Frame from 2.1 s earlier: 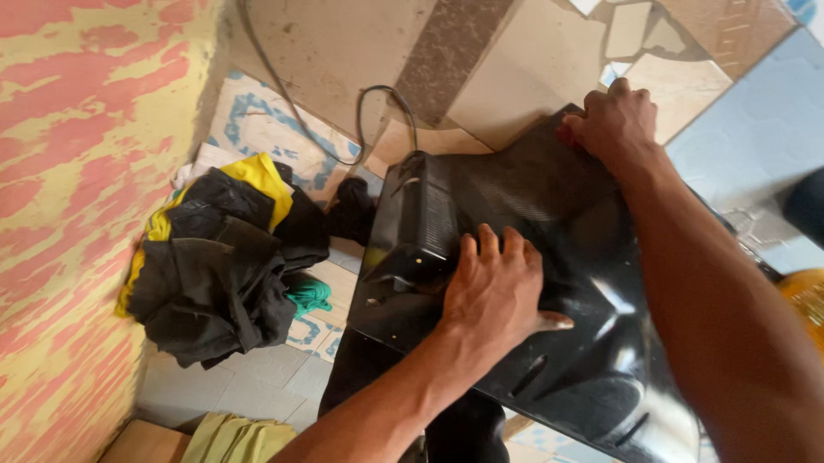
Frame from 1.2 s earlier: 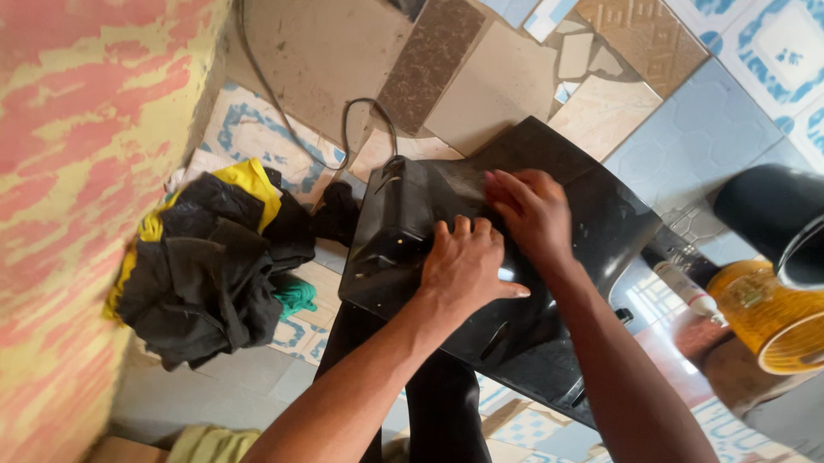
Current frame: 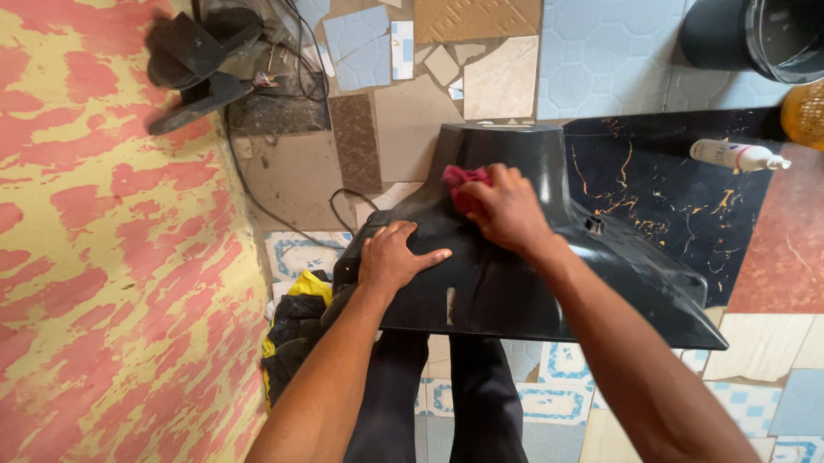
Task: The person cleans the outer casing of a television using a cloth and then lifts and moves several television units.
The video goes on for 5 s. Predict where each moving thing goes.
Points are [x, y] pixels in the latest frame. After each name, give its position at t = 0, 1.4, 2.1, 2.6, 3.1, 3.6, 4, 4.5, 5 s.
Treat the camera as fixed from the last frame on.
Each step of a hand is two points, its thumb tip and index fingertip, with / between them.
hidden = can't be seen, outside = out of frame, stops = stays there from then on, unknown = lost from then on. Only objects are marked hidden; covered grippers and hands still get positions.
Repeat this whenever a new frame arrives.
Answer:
glossy black CRT television: [515, 251] [513, 246] [501, 245] [480, 238] [477, 243] [457, 250] stops
dark red cloth: [465, 185] [522, 278] [526, 285] [488, 286] [494, 348] [550, 432] [583, 425] [781, 215] outside
left hand: [447, 257]/[410, 227] [433, 259]/[408, 235] [401, 350]/[359, 293] [456, 390]/[399, 370] [509, 398]/[455, 394] [549, 454]/[541, 417] [596, 450]/[566, 427] [761, 225]/[737, 201] [793, 157]/[746, 145]
right hand: [472, 218]/[465, 192] [507, 304]/[558, 265] [514, 308]/[554, 279] [492, 316]/[503, 275] [503, 372]/[503, 328] [568, 436]/[543, 421] [611, 418]/[588, 395] outside/[816, 195] outside

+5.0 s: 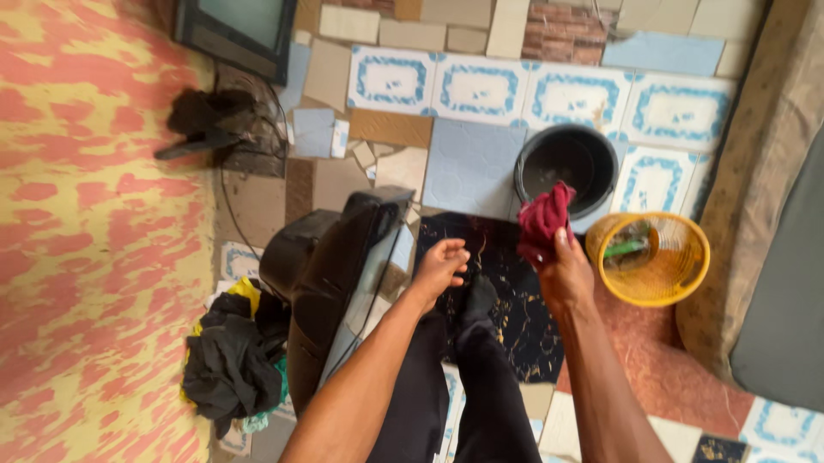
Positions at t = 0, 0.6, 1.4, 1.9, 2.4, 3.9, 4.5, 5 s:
dark red cloth: [545, 223] [444, 171] [567, 178] [561, 177] [547, 160] hidden hidden hidden
dusty black CRT television: [238, 32] [238, 32] [238, 32] [238, 32] [238, 32] outside outside outside
left hand: [467, 254]/[464, 243] [439, 170]/[440, 154] [572, 136]/[572, 130] [573, 142]/[568, 144] [556, 102]/[552, 102] [194, 54]/[216, 72] [190, 46]/[216, 52] [218, 54]/[237, 56]
right hand: [561, 230]/[546, 215] [470, 160]/[472, 151] [572, 180]/[570, 187] [549, 204]/[546, 209] [548, 186]/[546, 193] outside outside outside

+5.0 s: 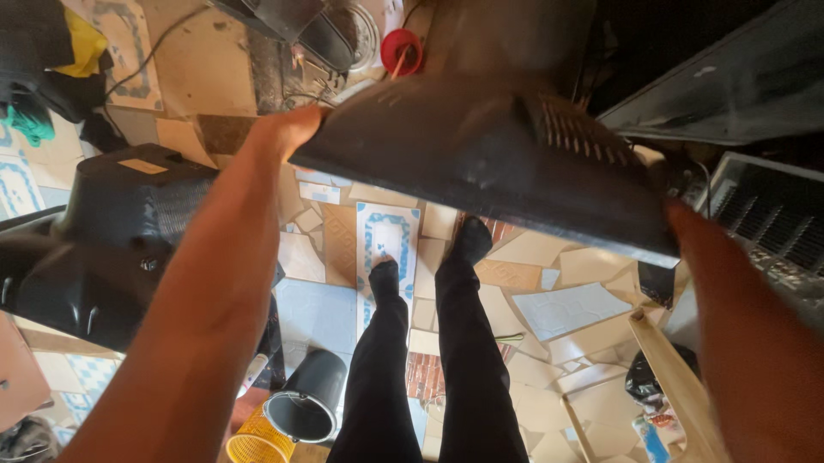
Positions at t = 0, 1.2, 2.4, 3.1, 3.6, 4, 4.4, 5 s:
dusty black CRT television: [496, 141] [459, 278] [451, 355] [443, 395] [445, 391] [437, 389] [435, 390] [432, 397]
left hand: [341, 117]/[350, 136] [327, 257]/[330, 267] [329, 380]/[338, 378] [395, 435]/[342, 394] [392, 450]/[342, 398] [394, 443]/[342, 392] [392, 438]/[341, 388] [389, 415]/[370, 404]
right hand: [648, 192]/[632, 212] [571, 338]/[566, 349] [576, 381]/[583, 386] [500, 446]/[557, 422] [508, 446]/[559, 409] [513, 441]/[564, 401] [512, 443]/[564, 401] [504, 440]/[558, 403]

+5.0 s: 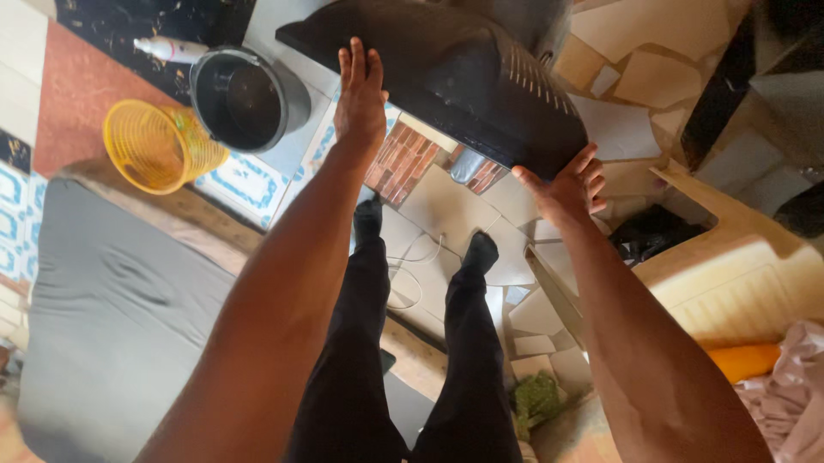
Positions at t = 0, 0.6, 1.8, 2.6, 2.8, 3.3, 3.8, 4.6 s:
dusty black CRT television: [457, 77] [462, 73] [456, 74] [454, 77] [458, 79] [451, 59] [427, 57] [403, 25]
left hand: [380, 97]/[374, 49] [399, 118]/[371, 56] [392, 139]/[376, 60] [394, 135]/[377, 62] [399, 126]/[380, 67] [470, 145]/[430, 107] [597, 174]/[560, 172] [511, 139]/[529, 132]
right hand: [513, 174]/[598, 146] [514, 184]/[592, 155] [517, 184]/[593, 155] [525, 193]/[597, 163] [529, 195]/[600, 165] [536, 183]/[583, 130] [492, 166]/[496, 81] [500, 115]/[539, 42]

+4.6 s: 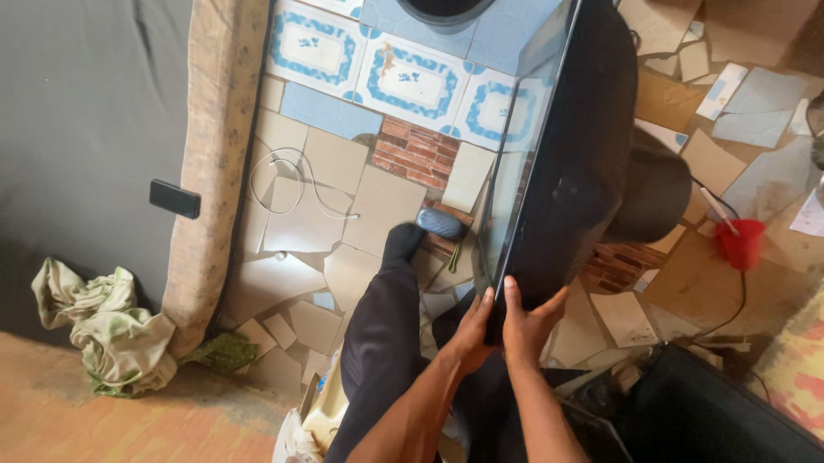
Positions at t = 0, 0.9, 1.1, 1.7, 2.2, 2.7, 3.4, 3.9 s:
dusty black CRT television: [566, 161] [459, 114] stops
blue-grey portable speaker with green strap: [440, 224] [443, 224] [442, 223] [347, 229] [323, 156] [345, 140] [274, 108] [157, 12]
white charging cable: [286, 183] [286, 183] [286, 183] [286, 183] [286, 183] [295, 193] [35, 131] outside
left hand: [488, 291]/[490, 290] [438, 240]/[442, 231] [431, 239]/[430, 238] [328, 268]/[348, 256] [302, 199]/[304, 188] [338, 213]/[328, 209] [40, 121]/[39, 112] outside
right hand: [509, 282]/[569, 287] [448, 271]/[460, 260] [455, 258]/[469, 250] [341, 214]/[362, 202] [322, 145]/[332, 140] [335, 131]/[343, 121] [249, 87]/[264, 80] outside

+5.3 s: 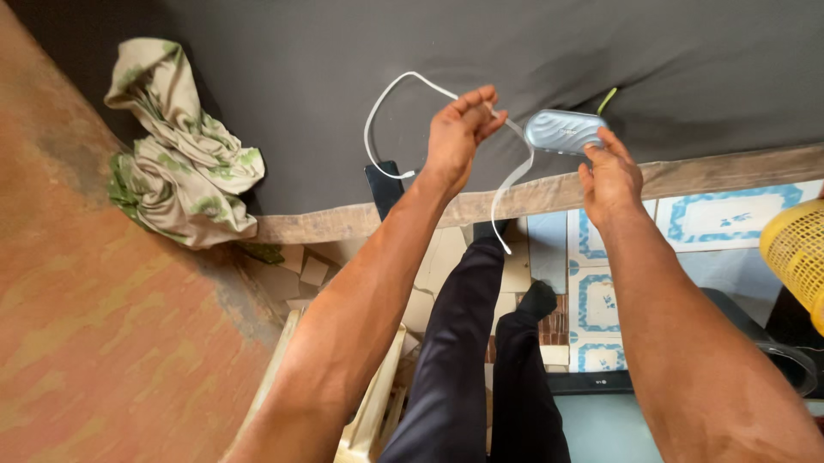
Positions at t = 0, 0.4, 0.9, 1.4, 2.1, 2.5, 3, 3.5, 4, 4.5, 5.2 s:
white charging cable: [444, 96] [486, 41] [530, 27] stops
black smartphone: [384, 186] [384, 185] [383, 183] [398, 174] [489, 81] stops
left hand: [486, 106]/[491, 90] [488, 82]/[481, 65] [413, 208]/[394, 196] [420, 194]/[386, 186] [489, 147]/[458, 99] [487, 237]/[476, 199] [612, 249]/[609, 220] [574, 402]/[577, 381] [621, 451]/[625, 432] [661, 425]/[668, 411] [661, 331]/[671, 324]
right hand: [588, 148]/[601, 127] [630, 132]/[623, 119] [582, 219]/[575, 202] [563, 218]/[558, 207] [600, 198]/[590, 188] [602, 266]/[592, 252] [631, 353]/[622, 334] outside/[588, 454] outside outside [662, 340]/[685, 320]

